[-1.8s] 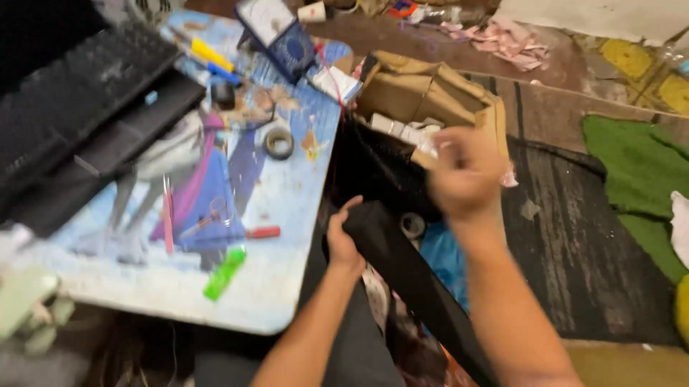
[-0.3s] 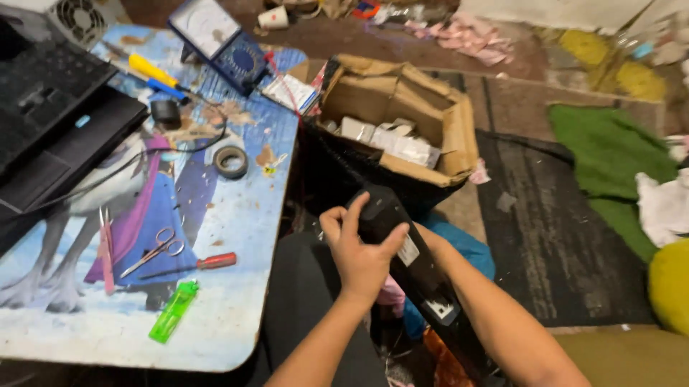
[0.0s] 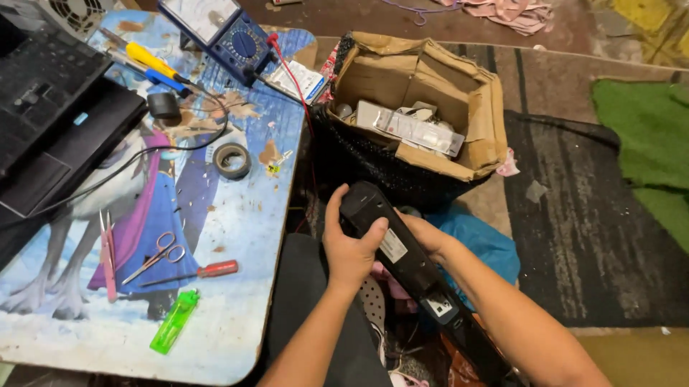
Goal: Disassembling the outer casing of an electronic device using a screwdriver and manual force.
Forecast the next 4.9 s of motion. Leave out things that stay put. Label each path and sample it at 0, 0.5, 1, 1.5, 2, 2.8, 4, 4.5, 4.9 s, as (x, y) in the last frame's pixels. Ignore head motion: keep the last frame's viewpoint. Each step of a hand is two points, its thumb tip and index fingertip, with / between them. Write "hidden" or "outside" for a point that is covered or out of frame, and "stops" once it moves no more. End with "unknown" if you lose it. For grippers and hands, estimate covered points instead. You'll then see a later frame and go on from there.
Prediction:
long black soundbar: (422, 279) (408, 269) (401, 274) (406, 294) (395, 290) (402, 314) (393, 365) outside outside
left hand: (387, 217)/(342, 184) (373, 198)/(331, 185) (366, 202)/(323, 196) (379, 259)/(321, 220) (366, 245)/(312, 224) (362, 274)/(328, 238) (299, 343)/(281, 314) outside outside
right hand: (383, 205)/(377, 229) (369, 202)/(372, 232) (356, 212)/(355, 236) (365, 250)/(363, 265) (349, 251)/(352, 265) (379, 259)/(374, 279) outside/(460, 358) outside/(457, 374) outside/(380, 357)

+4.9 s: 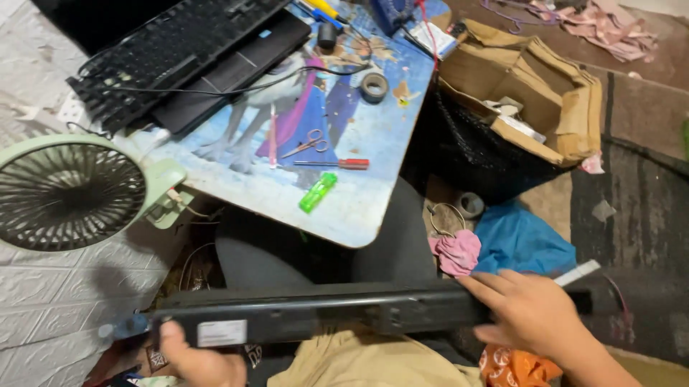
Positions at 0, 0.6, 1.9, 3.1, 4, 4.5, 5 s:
long black soundbar: (388, 309) (375, 279) (372, 283) (364, 277) stops
left hand: (170, 325)/(180, 300) (263, 308)/(241, 279) (285, 287)/(288, 277) (326, 341)/(334, 331) (365, 348)/(367, 342) unknown
right hand: (478, 329)/(462, 277) (415, 283)/(395, 238) (389, 153)/(387, 149) (329, 331)/(330, 338) (461, 356)/(486, 329) (464, 364)/(415, 362) (440, 360)/(412, 352)

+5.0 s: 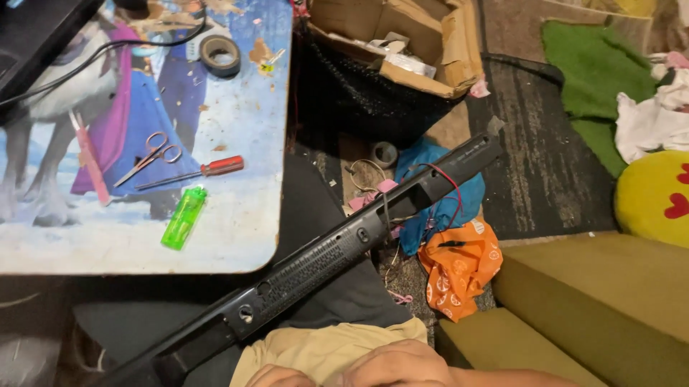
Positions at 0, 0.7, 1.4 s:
large brown-handled screwdriver: hidden outside (270, 376)
left hand: outside/(315, 386) (226, 365)/(224, 362) (233, 354)/(230, 363)
right hand: outside/(352, 382) outside outside

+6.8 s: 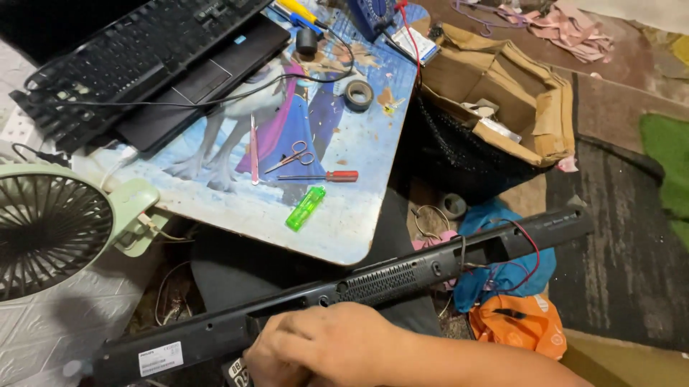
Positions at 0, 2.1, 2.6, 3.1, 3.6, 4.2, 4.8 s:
right hand: (286, 375)/(268, 351) (292, 339)/(293, 339) (285, 354)/(292, 348) (290, 357)/(289, 356) (295, 376)/(291, 360) (301, 355)/(291, 364) (299, 379)/(292, 368)

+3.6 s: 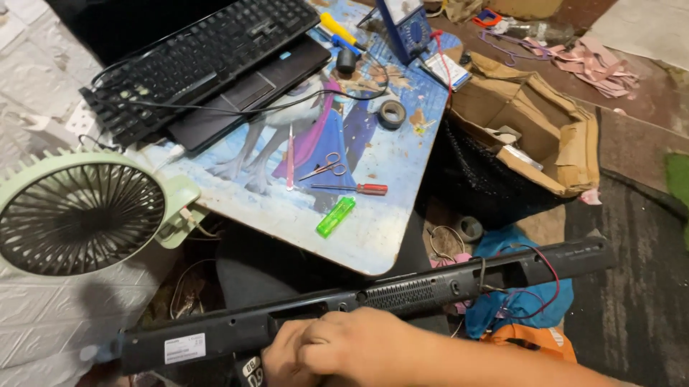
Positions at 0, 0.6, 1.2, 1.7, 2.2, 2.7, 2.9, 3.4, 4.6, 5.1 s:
long black soundbar: (377, 299) (380, 296) (385, 301) (401, 300) (389, 300) (375, 307) (370, 308) (382, 303) (372, 300) (366, 303)
large brown-handled screwdriver: hidden hidden hidden hidden hidden (361, 344) (389, 321) (387, 183) hidden hidden
left hand: (313, 341)/(324, 334) (315, 338)/(328, 332) (316, 335)/(334, 331) (337, 329)/(343, 326) (334, 331)/(334, 320) (284, 335)/(293, 326) (292, 314)/(283, 295) (293, 305)/(295, 289) (293, 307)/(291, 286) (290, 310)/(288, 289)
right hand: (317, 377)/(313, 360) (323, 357)/(313, 364) (323, 379)/(316, 368) (339, 360)/(326, 342) (342, 354)/(326, 345) (359, 340)/(339, 314) (402, 300)/(397, 259) (367, 191)/(372, 189) (385, 115)/(381, 114) (399, 103)/(392, 105)

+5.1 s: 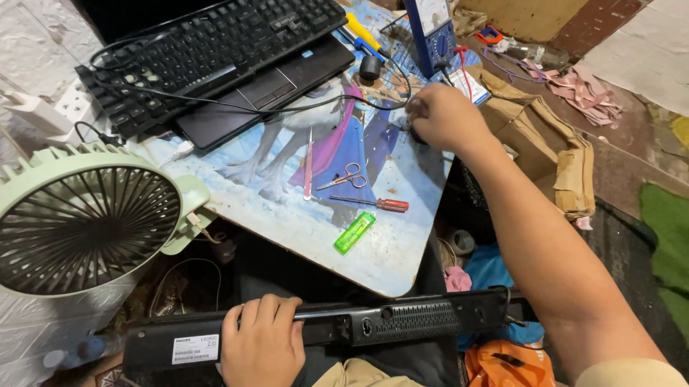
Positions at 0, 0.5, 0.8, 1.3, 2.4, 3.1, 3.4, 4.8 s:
large brown-handled screwdriver: hidden hidden hidden hidden (388, 371) hidden hidden outside
left hand: (298, 326)/(297, 304) (298, 329)/(297, 304) (298, 333)/(297, 306) (295, 331)/(295, 307) (352, 383)/(351, 368) (346, 304)/(345, 298) (299, 309)/(309, 300) (501, 377)/(502, 376)
right hand: (425, 118)/(417, 119) (413, 134)/(420, 117) (450, 90)/(445, 89) (430, 89)/(428, 91) (365, 377)/(372, 379) (613, 296)/(614, 292) (587, 310)/(588, 303) outside

